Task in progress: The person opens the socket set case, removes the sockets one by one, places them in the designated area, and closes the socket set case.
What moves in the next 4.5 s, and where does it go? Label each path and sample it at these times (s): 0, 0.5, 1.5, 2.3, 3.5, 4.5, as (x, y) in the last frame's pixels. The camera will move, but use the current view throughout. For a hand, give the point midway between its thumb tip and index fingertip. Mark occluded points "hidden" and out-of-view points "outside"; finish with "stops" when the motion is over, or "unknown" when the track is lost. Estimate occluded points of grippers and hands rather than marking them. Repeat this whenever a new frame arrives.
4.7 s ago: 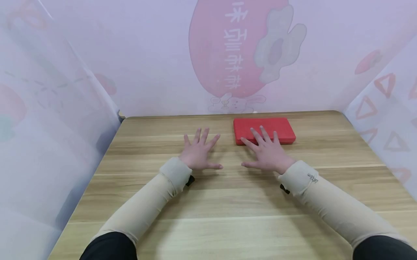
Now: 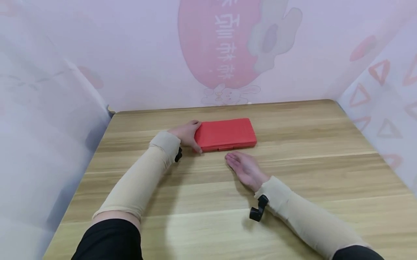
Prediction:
left hand: (195, 136) (194, 134) (194, 134) (192, 144) (189, 122) (182, 106)
right hand: (226, 152) (221, 146) (220, 146) (221, 147) (246, 138) (246, 149)

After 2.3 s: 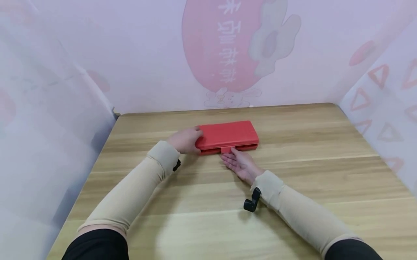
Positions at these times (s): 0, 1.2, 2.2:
left hand: (194, 145) (191, 123) (185, 109)
right hand: (222, 149) (248, 140) (247, 151)

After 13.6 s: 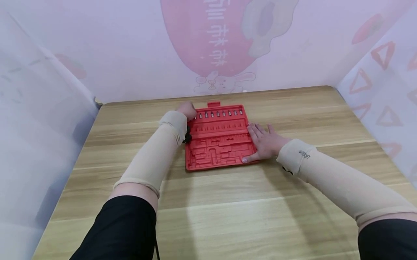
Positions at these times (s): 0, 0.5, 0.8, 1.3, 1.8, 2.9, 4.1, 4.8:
small silver bit socket: (195, 117) (195, 116) (193, 114) (189, 114) (180, 117) (171, 126) (177, 129) (177, 129)
left hand: (186, 114) (185, 111) (185, 109) (182, 109) (173, 111) (165, 122) (168, 126) (168, 126)

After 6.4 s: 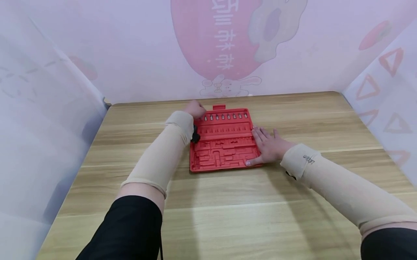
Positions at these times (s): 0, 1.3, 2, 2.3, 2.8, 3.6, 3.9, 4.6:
small silver bit socket: (205, 118) (205, 118) (199, 109) (194, 108) (185, 110) (180, 120) (178, 124) (178, 130)
left hand: (195, 114) (195, 116) (191, 105) (187, 104) (177, 107) (172, 115) (171, 121) (172, 127)

